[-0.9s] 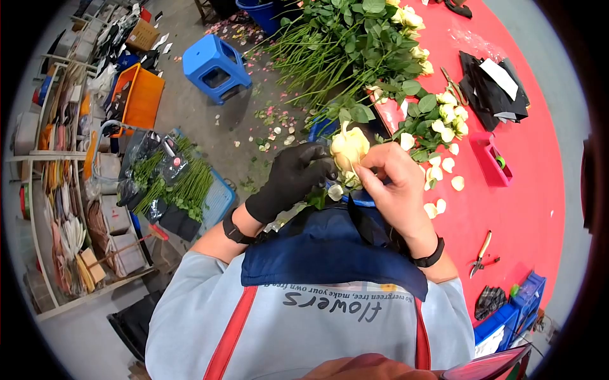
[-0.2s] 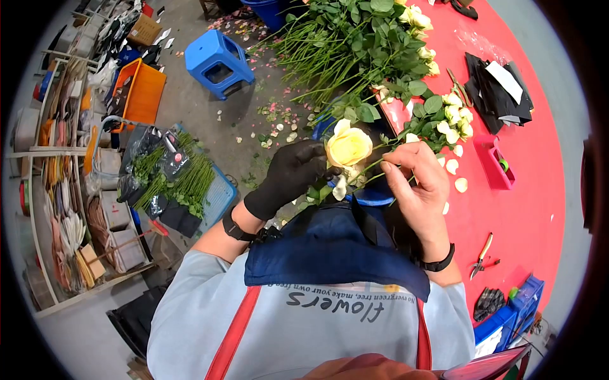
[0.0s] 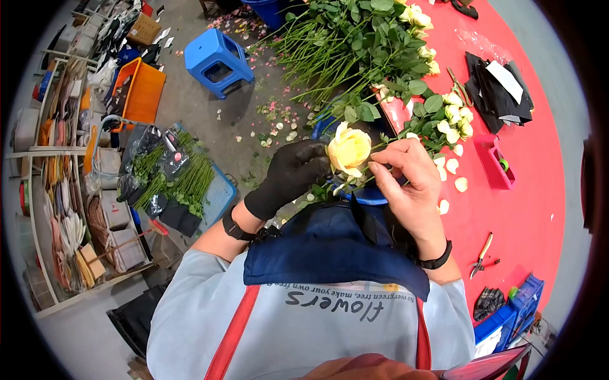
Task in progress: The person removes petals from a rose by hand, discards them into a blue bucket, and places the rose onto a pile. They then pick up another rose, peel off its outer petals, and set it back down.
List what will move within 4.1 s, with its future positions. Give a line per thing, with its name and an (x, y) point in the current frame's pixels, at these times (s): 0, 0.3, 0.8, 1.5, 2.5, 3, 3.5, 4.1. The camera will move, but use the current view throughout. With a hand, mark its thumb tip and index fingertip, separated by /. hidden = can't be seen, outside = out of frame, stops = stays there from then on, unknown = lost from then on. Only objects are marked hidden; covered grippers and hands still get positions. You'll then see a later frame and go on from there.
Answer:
left hand: (327, 163)/(330, 154) (329, 164)/(330, 149) (327, 158)/(329, 146) (321, 158)/(326, 150) (336, 171)/(338, 167) (337, 174)/(340, 175) (337, 169)/(334, 161) (330, 167)/(335, 162)
right hand: (374, 169)/(377, 159) (364, 170)/(367, 162) (355, 173)/(360, 168) (378, 191)/(385, 171) (354, 172)/(356, 164) (359, 177)/(357, 169) (350, 170)/(354, 171) (360, 176)/(360, 166)

